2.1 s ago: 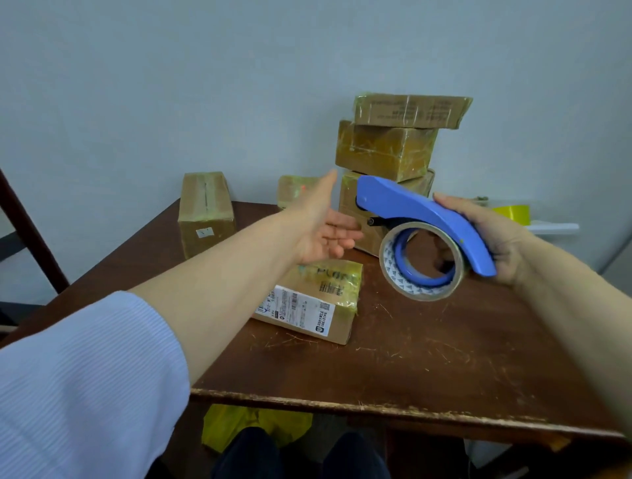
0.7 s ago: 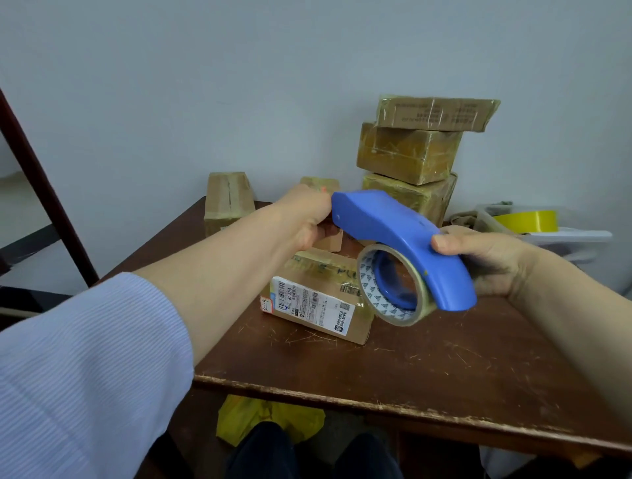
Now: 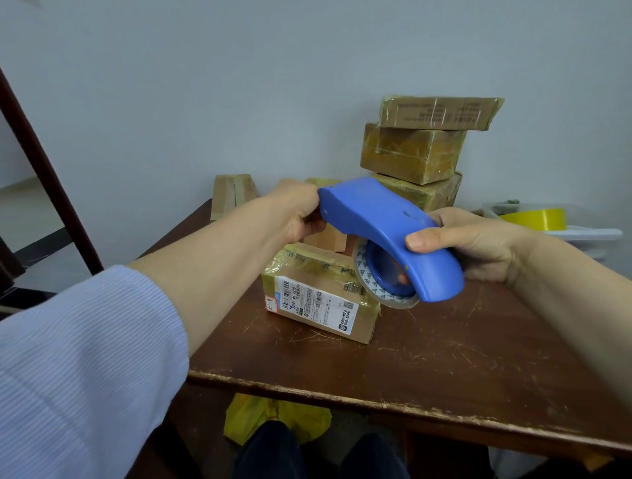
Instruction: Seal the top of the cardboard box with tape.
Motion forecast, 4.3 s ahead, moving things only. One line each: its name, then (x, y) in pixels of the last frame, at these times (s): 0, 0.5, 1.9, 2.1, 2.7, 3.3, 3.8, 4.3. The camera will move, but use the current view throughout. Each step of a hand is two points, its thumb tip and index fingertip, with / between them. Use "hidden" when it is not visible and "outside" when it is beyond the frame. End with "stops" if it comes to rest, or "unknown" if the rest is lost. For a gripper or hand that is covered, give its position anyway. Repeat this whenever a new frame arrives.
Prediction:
blue tape dispenser with clear tape roll: (391, 239) (409, 242) (366, 249) (366, 250) (364, 256) (407, 269) (497, 304) (464, 306)
small cardboard box with white shipping label: (321, 291) (321, 291) (321, 291) (319, 288) (325, 287) (336, 289) (340, 286) (342, 285)
left hand: (319, 206)/(332, 196) (270, 206)/(268, 206) (257, 261)/(244, 242) (285, 252)/(296, 227) (310, 297)/(314, 239) (312, 314)/(320, 245) (314, 315)/(318, 242) (372, 329)/(384, 244)
right hand: (433, 260)/(392, 257) (455, 248)/(412, 250) (380, 254)/(375, 265) (370, 253)/(369, 260) (378, 263)/(340, 227) (432, 284)/(398, 231) (547, 332)/(472, 280) (478, 325)/(430, 279)

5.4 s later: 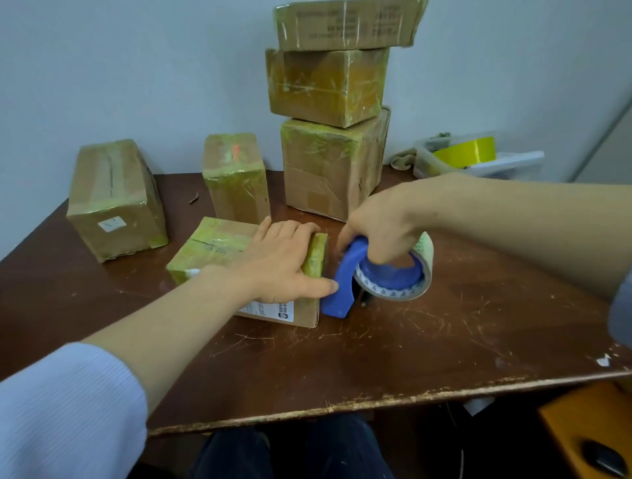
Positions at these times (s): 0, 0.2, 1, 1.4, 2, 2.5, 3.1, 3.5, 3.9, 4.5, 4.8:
blue tape dispenser with clear tape roll: (375, 271) (394, 220) (361, 255) (359, 261) stops
small cardboard box with white shipping label: (252, 271) (253, 272) (256, 273) (249, 272) (245, 273) (239, 274) (245, 270) (242, 271) (195, 297) stops
left hand: (341, 287)/(322, 225) (344, 292)/(323, 216) (277, 218)/(267, 183) (185, 245)/(175, 258) (237, 293)/(229, 233) (217, 301)/(204, 234) (206, 285)/(168, 247) (204, 281)/(171, 272) (193, 335)/(186, 247) (251, 302)/(251, 231) (253, 300)/(249, 231)
right hand: (373, 246)/(335, 255) (408, 193)/(356, 209) (349, 244)/(341, 218) (271, 259)/(280, 234) (261, 300)/(266, 229) (240, 312)/(252, 230) (207, 296)/(202, 239) (207, 301)/(199, 243) (219, 312)/(200, 258) (238, 289)/(255, 237) (235, 296)/(242, 221)

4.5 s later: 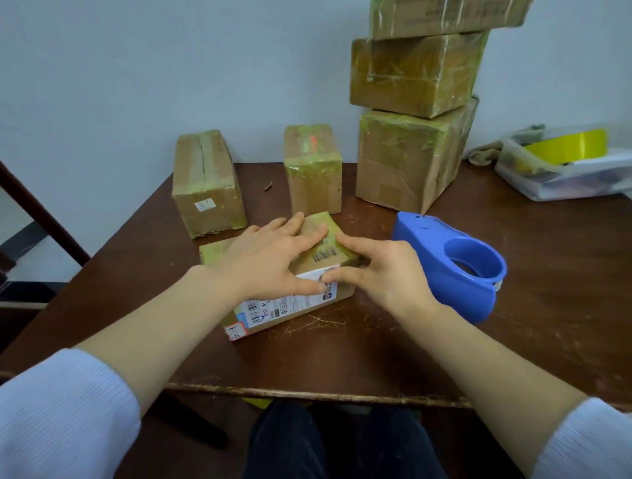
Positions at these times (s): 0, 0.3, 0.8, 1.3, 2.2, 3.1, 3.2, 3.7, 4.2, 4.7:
blue tape dispenser with clear tape roll: (449, 263) (449, 263) (449, 263) (449, 263) (442, 263) (493, 250) (492, 255) (482, 266) (469, 267) (464, 279)
small cardboard box with white shipping label: (281, 275) (282, 273) (273, 270) (265, 276) (288, 291) (297, 314) stops
left hand: (329, 286)/(331, 219) (331, 285)/(329, 218) (322, 281)/(316, 222) (268, 304)/(256, 255) (321, 295)/(306, 220) (383, 178)/(392, 202) (390, 182)/(397, 209) (405, 186)/(410, 210) (400, 203)/(395, 211) (365, 210)/(381, 206)
right hand: (319, 273)/(334, 225) (315, 279)/(323, 208) (305, 288)/(300, 222) (283, 302)/(267, 233) (415, 269)/(457, 272) (561, 260)/(485, 257) (568, 258)/(479, 243) (574, 303)/(486, 283) (559, 332)/(474, 295) (566, 332)/(473, 305)

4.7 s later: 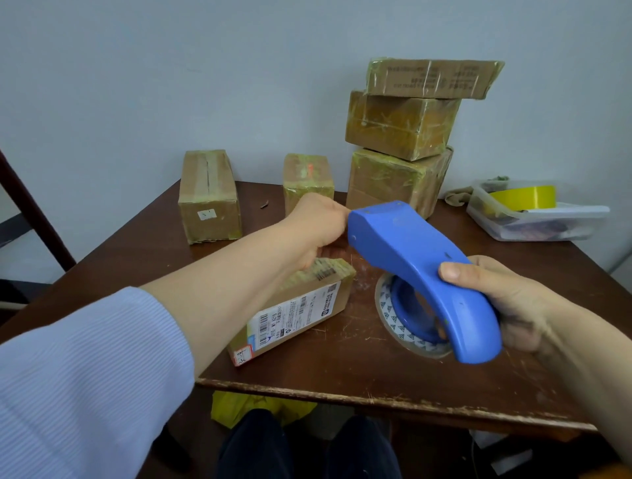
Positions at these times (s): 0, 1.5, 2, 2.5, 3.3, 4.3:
blue tape dispenser with clear tape roll: (421, 279) (402, 290) (402, 297) (431, 339) (405, 319) (400, 321)
left hand: (351, 229)/(365, 227) (315, 229)/(295, 235) (328, 310)/(330, 229) (327, 301)/(331, 225) (353, 278)/(331, 223) (350, 298)/(325, 246)
right hand: (480, 311)/(429, 306) (424, 312)/(397, 320) (423, 310)/(394, 324) (471, 374)/(431, 376) (392, 304)/(406, 336) (367, 299)/(388, 332)

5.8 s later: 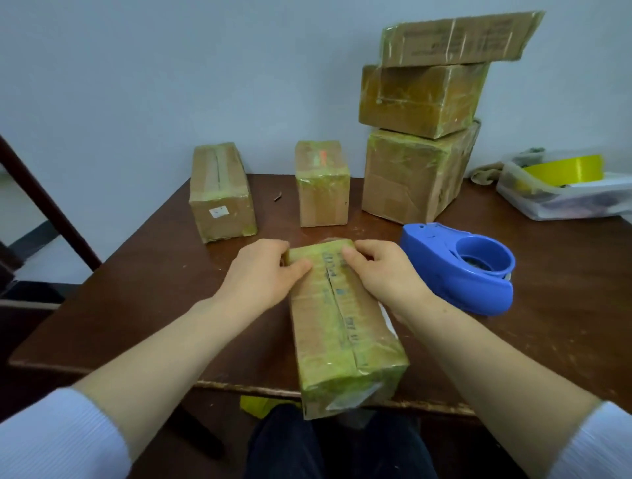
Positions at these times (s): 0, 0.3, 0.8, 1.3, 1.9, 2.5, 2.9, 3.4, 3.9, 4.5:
small cardboard box with white shipping label: (345, 326) (341, 328) (339, 326) (345, 327) (305, 261) (315, 273) (315, 271) (312, 273) (310, 273) (316, 277)
left hand: (312, 257)/(288, 247) (311, 261)/(283, 232) (301, 237)/(286, 228) (282, 234)/(265, 230) (296, 233)/(276, 203) (314, 231)/(276, 203) (302, 219)/(304, 258) (295, 216)/(262, 281) (304, 213)/(266, 288) (266, 215)/(263, 186)
right hand: (342, 242)/(337, 252) (337, 250)/(367, 282) (332, 231)/(357, 259) (351, 227)/(369, 260) (333, 220)/(359, 197) (352, 220)/(377, 187) (355, 218)/(351, 199) (358, 211)/(361, 216) (341, 212)/(355, 227) (366, 241)/(360, 214)

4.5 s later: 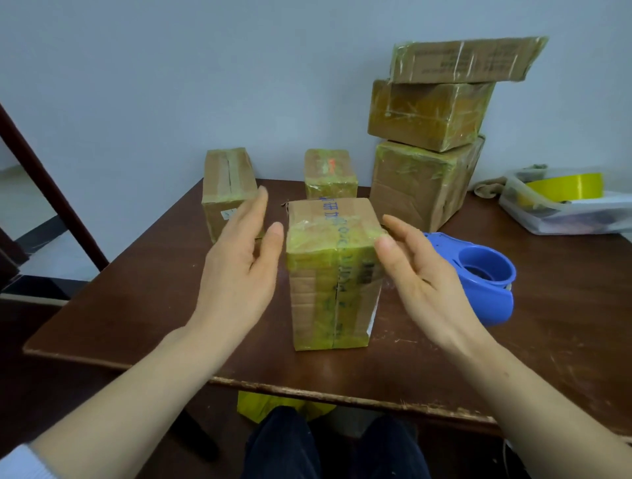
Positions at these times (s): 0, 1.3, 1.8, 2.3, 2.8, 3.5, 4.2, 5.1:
blue tape dispenser with clear tape roll: (471, 275) (471, 275) (471, 275) (460, 271) (463, 263) (512, 268) (518, 275) (509, 258)
small cardboard box with white shipping label: (335, 273) (309, 302) (328, 294) (336, 302) (337, 305) (353, 312) stops
left hand: (282, 217)/(279, 190) (272, 241)/(269, 232) (276, 260)/(275, 254) (380, 294)/(358, 244) (387, 263)/(352, 230) (411, 205)/(425, 238) (418, 219)/(412, 226) (389, 224)/(397, 219)
right hand: (376, 245)/(370, 220) (312, 342)/(302, 279) (379, 290)/(361, 259) (441, 292)/(479, 288) (437, 281)/(479, 274) (565, 274)/(495, 269) (561, 318)/(481, 292) (482, 278)/(451, 276)

